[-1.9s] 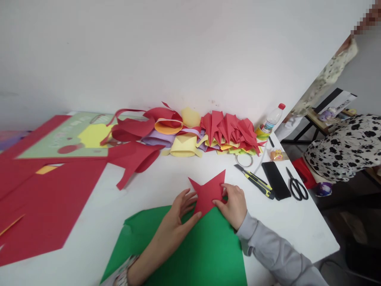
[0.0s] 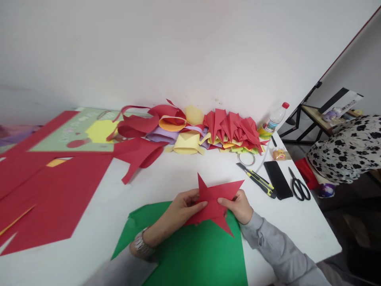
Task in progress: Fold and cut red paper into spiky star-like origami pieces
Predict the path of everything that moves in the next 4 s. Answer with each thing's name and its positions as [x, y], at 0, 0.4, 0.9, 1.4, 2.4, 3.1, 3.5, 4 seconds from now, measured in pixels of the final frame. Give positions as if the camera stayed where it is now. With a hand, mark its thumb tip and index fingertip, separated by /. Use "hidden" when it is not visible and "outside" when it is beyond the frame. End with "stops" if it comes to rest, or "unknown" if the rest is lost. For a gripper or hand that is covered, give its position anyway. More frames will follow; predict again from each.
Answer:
red paper origami star: [213, 202] [218, 189] [209, 192] [207, 192] [196, 208] [193, 212] [192, 213] [206, 199]
left hand: [212, 203]/[215, 196] [201, 198]/[208, 193] [208, 200]/[209, 199] [210, 198]/[207, 203] [195, 194]/[203, 194] [192, 194]/[203, 193] [192, 193]/[203, 193] [206, 195]/[207, 202]
right hand: [217, 200]/[216, 200] [225, 190]/[221, 189] [223, 192]/[221, 195] [220, 194]/[217, 197] [218, 221]/[208, 214] [216, 228]/[206, 225] [214, 230]/[206, 227] [217, 204]/[214, 197]

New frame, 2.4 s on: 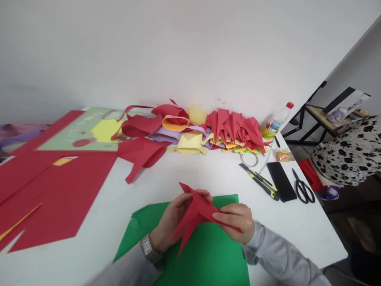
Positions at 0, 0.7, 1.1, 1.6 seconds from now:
red paper origami star: [198, 210] [195, 213] [194, 215] [208, 200]
left hand: [197, 195]/[206, 195] [194, 195]/[206, 194] [195, 194]/[206, 194] [209, 197]/[209, 203]
right hand: [221, 223]/[210, 215] [218, 231]/[209, 227] [216, 232]/[208, 229] [220, 206]/[217, 198]

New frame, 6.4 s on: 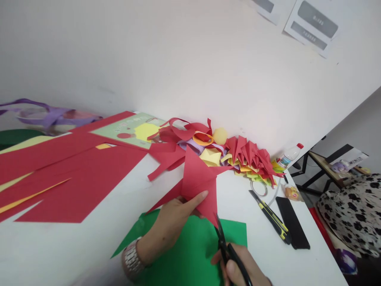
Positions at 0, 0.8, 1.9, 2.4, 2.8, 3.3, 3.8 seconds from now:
left hand: [206, 192]/[202, 211] [207, 195]/[203, 209] [209, 191]/[198, 212] [209, 191]/[194, 213] [209, 191]/[195, 213] stops

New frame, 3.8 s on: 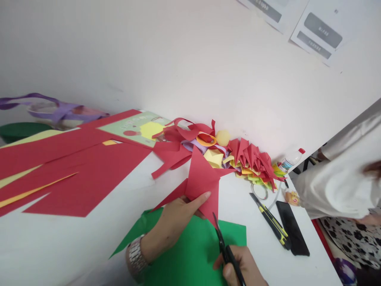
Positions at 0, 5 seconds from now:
red paper origami star: [202, 181] [210, 193]
left hand: [212, 191]/[200, 212] [218, 203]/[207, 223]
right hand: [222, 270]/[212, 277] [223, 259]/[222, 278]

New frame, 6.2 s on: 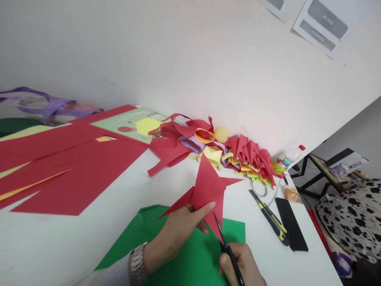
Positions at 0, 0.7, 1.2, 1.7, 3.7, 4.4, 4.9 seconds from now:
red paper origami star: [209, 191] [209, 191] [201, 183] [194, 176] hidden [221, 207] [221, 225]
black scissors: [227, 249] [227, 249] [225, 252] [238, 247] [307, 229] [312, 232] [312, 232]
left hand: [215, 201]/[206, 222] [216, 203]/[206, 224] [210, 192]/[200, 218] [206, 182]/[197, 198] unknown
right hand: [222, 257]/[223, 270] [216, 254]/[231, 275] [220, 256]/[223, 267] [231, 245]/[236, 263] [310, 227]/[309, 228] [227, 215]/[225, 226] [222, 232]/[228, 245]

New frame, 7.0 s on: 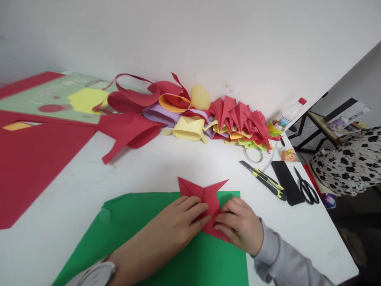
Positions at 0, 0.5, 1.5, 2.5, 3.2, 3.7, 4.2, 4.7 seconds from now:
left hand: [202, 225]/[212, 224] [203, 225]/[212, 220] [203, 226]/[210, 220] [201, 227]/[213, 218] [200, 222]/[210, 215] [188, 214]/[212, 206] [184, 215]/[209, 204] [188, 216]/[211, 210]
right hand: [216, 224]/[213, 223] [213, 215]/[216, 223] [215, 219]/[214, 222] [251, 180]/[251, 191] [215, 222]/[224, 220] [218, 221]/[218, 211] [221, 218]/[219, 209] [218, 231]/[204, 227]

